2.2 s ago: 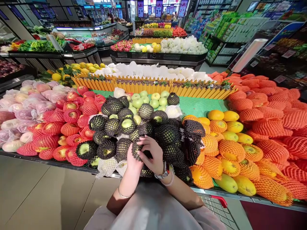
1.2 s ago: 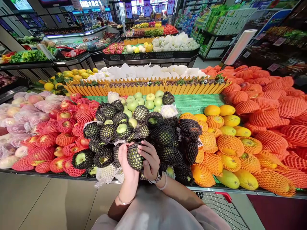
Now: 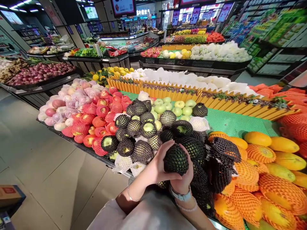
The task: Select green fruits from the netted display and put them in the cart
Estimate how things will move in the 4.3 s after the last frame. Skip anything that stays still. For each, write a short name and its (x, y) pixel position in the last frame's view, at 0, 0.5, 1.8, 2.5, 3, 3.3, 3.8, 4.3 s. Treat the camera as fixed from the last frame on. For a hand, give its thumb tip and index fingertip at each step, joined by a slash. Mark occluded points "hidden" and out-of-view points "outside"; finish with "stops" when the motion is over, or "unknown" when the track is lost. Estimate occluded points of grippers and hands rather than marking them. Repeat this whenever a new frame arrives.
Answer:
green apple in black foam net: (176, 160) (135, 138) (133, 140) stops
green apple in black foam net: (147, 118) (147, 118) (147, 118) (147, 118) (147, 118) (139, 108) (141, 107) (151, 93)
black foam net sleeve: hidden hidden (169, 163) (160, 171) (103, 154) (99, 147) (116, 139) (116, 137)
left hand: (182, 180)/(174, 141) (140, 144)/(134, 128) (163, 154)/(163, 148) (144, 171)/(145, 172) (101, 139)/(105, 136) (105, 130)/(109, 126) (116, 135)/(119, 132) (115, 134)/(118, 132)
right hand: (187, 157)/(180, 147) (191, 159)/(192, 147) (173, 151)/(165, 148) (163, 155)/(156, 150) (144, 142)/(139, 134) (134, 115)/(137, 100) (137, 111)/(140, 98) (150, 97)/(153, 88)

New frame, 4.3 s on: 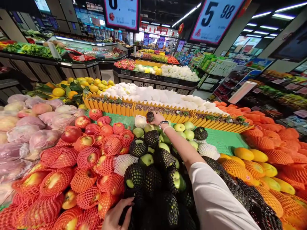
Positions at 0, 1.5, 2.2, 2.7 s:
pale green apple: (147, 160) (145, 159) (181, 149) outside
black foam net sleeve: (136, 214) (127, 224) (127, 222) outside
left hand: (130, 209)/(134, 201) (134, 183)/(126, 168) (138, 181)/(133, 163) (157, 213)/(156, 200)
right hand: (151, 123)/(153, 112) (144, 166)/(144, 154) (188, 152)/(175, 141) outside

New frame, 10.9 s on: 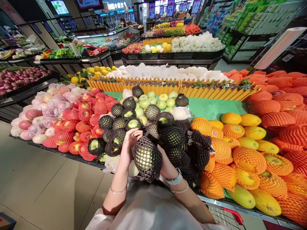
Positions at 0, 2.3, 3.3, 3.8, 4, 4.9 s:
pale green apple: (146, 157) (144, 156) (157, 149) (154, 152) (151, 155) (114, 130)
black foam net sleeve: (146, 158) (144, 156) (157, 149) (154, 152) (151, 155) (114, 130)
left hand: (132, 138)/(138, 132) (130, 142)/(138, 141) (132, 149)/(139, 130) (148, 147)/(150, 141) (150, 156)/(151, 139) (104, 130)/(109, 126)
right hand: (157, 145)/(146, 145) (156, 161)/(149, 146) (166, 142)/(156, 137) (161, 144)/(153, 142) (159, 145)/(147, 143) (172, 146)/(159, 133)

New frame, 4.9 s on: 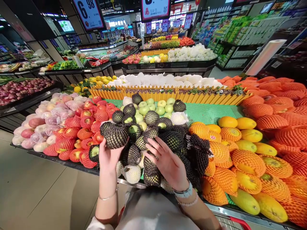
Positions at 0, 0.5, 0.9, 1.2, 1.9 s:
pale green apple: (116, 136) (116, 118) stops
black foam net sleeve: (116, 136) (116, 118) stops
black foam net sleeve: (201, 155) (201, 155) (201, 155) (201, 155) (188, 160)
left hand: (106, 136)/(111, 132) (119, 121)/(111, 111) (120, 117)/(114, 111) (113, 112)/(108, 108) (165, 165)/(168, 168)
right hand: (170, 150)/(158, 138) (233, 154)/(227, 148) (203, 155)/(204, 149) (203, 161)/(205, 159) (205, 170)/(203, 166)

